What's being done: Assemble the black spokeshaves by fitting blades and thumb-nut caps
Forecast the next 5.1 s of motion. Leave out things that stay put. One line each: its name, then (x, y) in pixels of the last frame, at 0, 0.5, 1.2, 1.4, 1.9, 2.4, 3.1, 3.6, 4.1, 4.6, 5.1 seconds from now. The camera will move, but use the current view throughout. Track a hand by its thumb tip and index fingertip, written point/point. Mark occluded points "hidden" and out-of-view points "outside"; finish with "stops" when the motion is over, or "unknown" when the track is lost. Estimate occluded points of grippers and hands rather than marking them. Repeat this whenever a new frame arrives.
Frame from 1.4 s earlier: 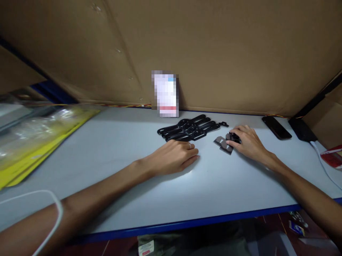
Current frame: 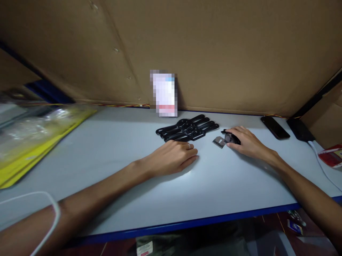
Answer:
left hand: (195, 156)/(187, 161) (195, 156)/(187, 161) (195, 156)/(187, 161) (195, 155)/(187, 160) (196, 152)/(187, 157) (195, 154)/(187, 158) (195, 152)/(186, 157) (166, 120)/(164, 121) (168, 128)/(164, 130) (169, 128)/(166, 127) (168, 124)/(165, 125)
right hand: (228, 143)/(224, 133) (233, 142)/(230, 131) (233, 142)/(228, 140) (233, 141)/(228, 138) (234, 143)/(231, 134) (234, 144)/(231, 133) (232, 140)/(229, 141) (234, 146)/(226, 141) (235, 147)/(226, 141) (250, 119)/(256, 133) (254, 121)/(254, 126)

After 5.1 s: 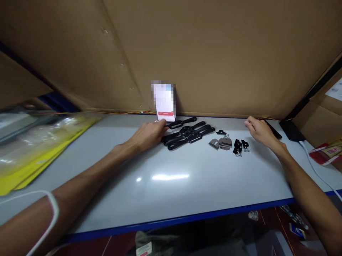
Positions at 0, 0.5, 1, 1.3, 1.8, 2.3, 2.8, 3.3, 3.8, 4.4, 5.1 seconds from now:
black spokeshave body: (175, 124) (211, 164) (212, 168) stops
slotted steel blade: (226, 142) (226, 142) (226, 142) (226, 142) (226, 142) (226, 142) (224, 143) (212, 167) stops
black spokeshave cap: (237, 143) (237, 143) (235, 141) (233, 139) (223, 143) (236, 137) stops
left hand: (167, 128)/(164, 130) (197, 163)/(191, 168) (202, 172)/(192, 170) (200, 171)/(192, 170) (201, 173)/(193, 172) stops
right hand: (246, 123)/(247, 128) (239, 139)/(243, 141) (234, 144)/(241, 144) (233, 142)/(240, 141) (224, 141)/(228, 143) (230, 138)/(230, 137) (224, 143)/(229, 140) (212, 164)/(214, 165) (212, 164)/(212, 167) (234, 130)/(235, 136) (239, 138)/(239, 138)

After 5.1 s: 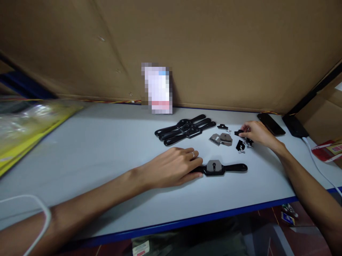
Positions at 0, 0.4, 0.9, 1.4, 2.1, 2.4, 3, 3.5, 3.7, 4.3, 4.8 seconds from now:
black spokeshave cap: (239, 133) (219, 153) (214, 167) (214, 167) (214, 167) (214, 166) (213, 168) (212, 168) (212, 168) (212, 168) (214, 166)
small silver thumb screw: (229, 131) (229, 131) (229, 131) (229, 131) (229, 131) (228, 138) (211, 161) (211, 162) (211, 162) (212, 162) (214, 162)
right hand: (241, 133)/(241, 133) (222, 147)/(224, 152) (216, 150)/(219, 156) (234, 130)/(232, 130) (228, 127)/(231, 131) (225, 133)/(229, 137) (213, 160)/(214, 166) (212, 163)/(214, 168) (210, 160)/(211, 165) (214, 158)/(217, 163) (216, 152)/(219, 158)

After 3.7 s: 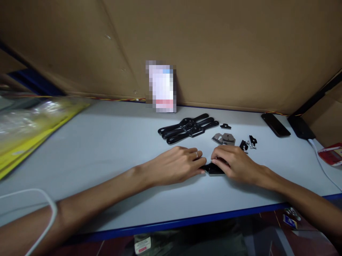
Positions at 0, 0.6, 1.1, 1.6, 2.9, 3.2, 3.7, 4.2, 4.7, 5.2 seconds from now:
right hand: (213, 159)/(213, 165) (216, 158)/(220, 163) (219, 152)/(221, 158) (216, 158)/(221, 165) (221, 155)/(212, 152) (218, 157)/(207, 154) (217, 157)/(207, 154) (217, 157)/(207, 155) (223, 152)/(223, 162) (218, 162)/(219, 171)

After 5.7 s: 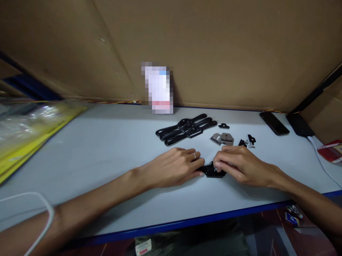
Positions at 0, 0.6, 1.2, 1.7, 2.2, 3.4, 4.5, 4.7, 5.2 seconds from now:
right hand: (216, 163)/(218, 172) (218, 151)/(214, 156) (215, 153)/(208, 157) (213, 155)/(207, 158) (214, 153)/(209, 157) (217, 150)/(215, 159) stops

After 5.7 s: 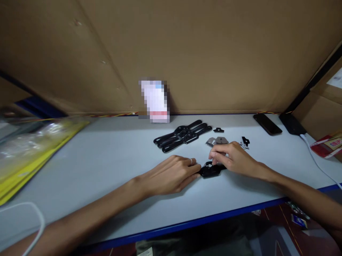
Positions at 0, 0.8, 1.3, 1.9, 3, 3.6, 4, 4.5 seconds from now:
black spokeshave body: (210, 171) (207, 165) (215, 142) (248, 124) (242, 123) stops
black spokeshave body: (189, 137) (189, 137) (189, 137) (190, 136) (201, 150) (212, 170) stops
slotted steel blade: (222, 141) (222, 141) (222, 141) (222, 141) (229, 138) (210, 164) stops
black spokeshave cap: (210, 169) (208, 165) (218, 141) (249, 123) hidden (245, 123) stops
small silver thumb screw: (209, 166) (208, 163) (219, 138) (251, 121) hidden (246, 122) stops
left hand: (198, 172)/(191, 177) (198, 171)/(189, 172) (186, 145)/(186, 135) (180, 143)/(181, 140) (186, 152)/(191, 151) (198, 169)/(201, 168) (196, 169)/(197, 170) (196, 169)/(194, 171)
right hand: (213, 154)/(212, 163) (221, 168)/(222, 168) (228, 146)/(229, 148) (253, 129)/(255, 129) (230, 138)/(235, 136) (213, 161)/(216, 161) (214, 162)/(214, 163) (214, 163)/(213, 165)

